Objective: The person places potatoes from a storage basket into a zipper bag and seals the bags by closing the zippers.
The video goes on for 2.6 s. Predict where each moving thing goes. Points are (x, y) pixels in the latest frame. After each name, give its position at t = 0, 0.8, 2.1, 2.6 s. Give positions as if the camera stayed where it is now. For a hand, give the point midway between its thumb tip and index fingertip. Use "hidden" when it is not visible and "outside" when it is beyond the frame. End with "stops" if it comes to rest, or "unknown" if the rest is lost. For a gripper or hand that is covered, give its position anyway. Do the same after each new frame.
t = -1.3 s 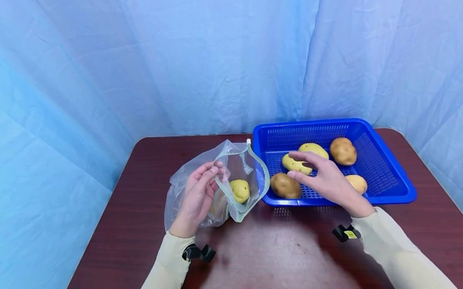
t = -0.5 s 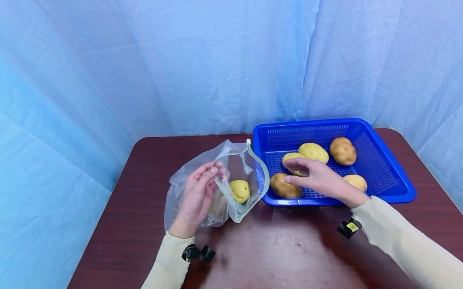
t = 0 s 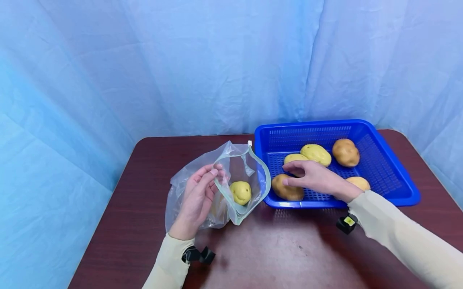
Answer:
round brown potato: (288, 188) (288, 187) (296, 165) (296, 163)
right hand: (286, 174) (286, 181) (300, 158) (301, 155)

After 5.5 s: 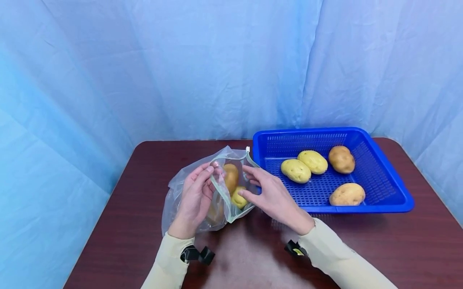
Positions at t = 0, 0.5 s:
right hand: (244, 178) (273, 167)

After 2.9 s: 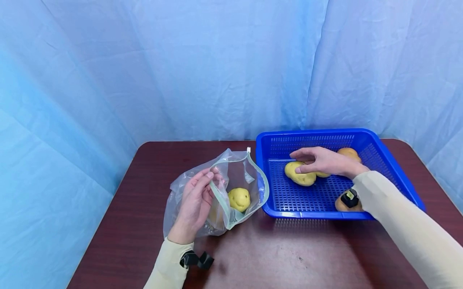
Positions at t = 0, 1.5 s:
right hand: (297, 163) (294, 174)

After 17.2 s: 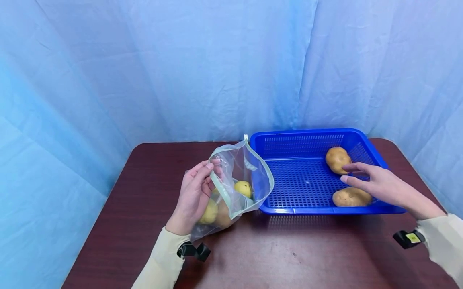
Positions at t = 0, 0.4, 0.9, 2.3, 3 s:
oblong tan potato: (352, 197) (344, 198) (337, 198) (336, 182) (331, 174)
right hand: (344, 173) (339, 179) (332, 189) (336, 176) (331, 169)

